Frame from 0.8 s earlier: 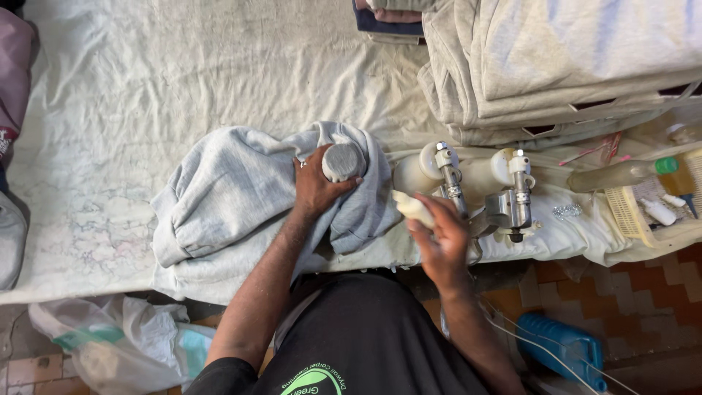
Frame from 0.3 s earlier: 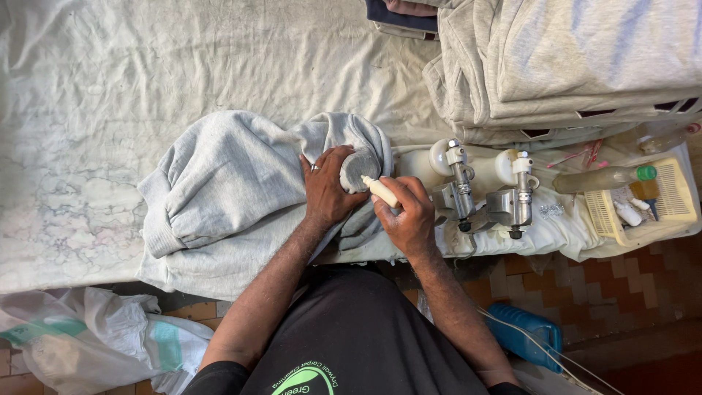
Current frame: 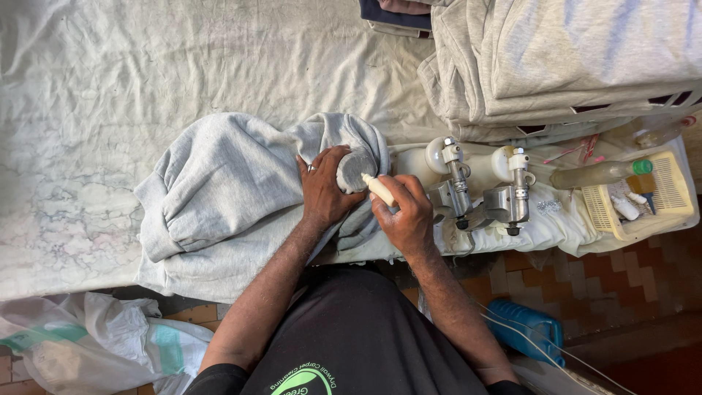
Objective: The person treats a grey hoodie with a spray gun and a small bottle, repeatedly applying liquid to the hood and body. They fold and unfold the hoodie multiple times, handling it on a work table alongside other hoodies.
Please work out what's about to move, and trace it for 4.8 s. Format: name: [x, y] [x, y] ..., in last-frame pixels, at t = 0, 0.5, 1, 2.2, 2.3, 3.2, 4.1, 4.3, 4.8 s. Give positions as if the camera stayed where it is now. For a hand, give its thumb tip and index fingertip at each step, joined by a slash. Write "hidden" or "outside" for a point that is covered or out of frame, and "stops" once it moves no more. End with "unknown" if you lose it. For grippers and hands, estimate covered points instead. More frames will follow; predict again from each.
small white squeeze bottle: [378, 189] [450, 210] [572, 236] [527, 211] [527, 211] [545, 209] stops
metal spray gun with white tank: [446, 176] [446, 176] [446, 176] [446, 176] [446, 176] [438, 180] [439, 256] [436, 252] [453, 183]
left hand: [370, 193]/[348, 151] [362, 177]/[332, 140] [346, 172]/[317, 139] [348, 173]/[315, 136] [350, 172]/[318, 138] [359, 174]/[326, 137] [360, 191]/[334, 150] [358, 182]/[326, 143] [339, 177]/[323, 135]
right hand: [373, 198]/[381, 178] [458, 218]/[460, 198] [557, 235]/[572, 229] [513, 212]/[533, 204] [513, 212]/[535, 202] [408, 208]/[418, 197] [411, 298]/[428, 271] [410, 287]/[424, 268] [425, 207]/[434, 200]

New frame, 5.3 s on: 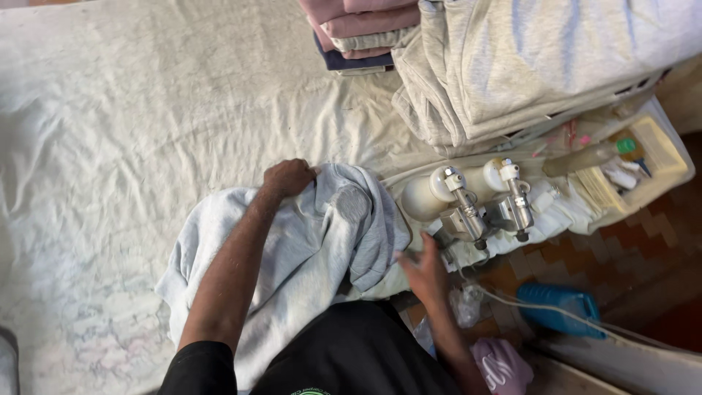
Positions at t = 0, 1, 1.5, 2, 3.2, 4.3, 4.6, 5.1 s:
light grey hoodie: [287, 250] [175, 177] [201, 254] [202, 268] outside [193, 244] [188, 247] [207, 278]
left hand: [318, 170]/[306, 174] outside [93, 294]/[64, 287] [128, 220]/[118, 213] outside [116, 355]/[78, 366] [102, 361]/[106, 360] outside

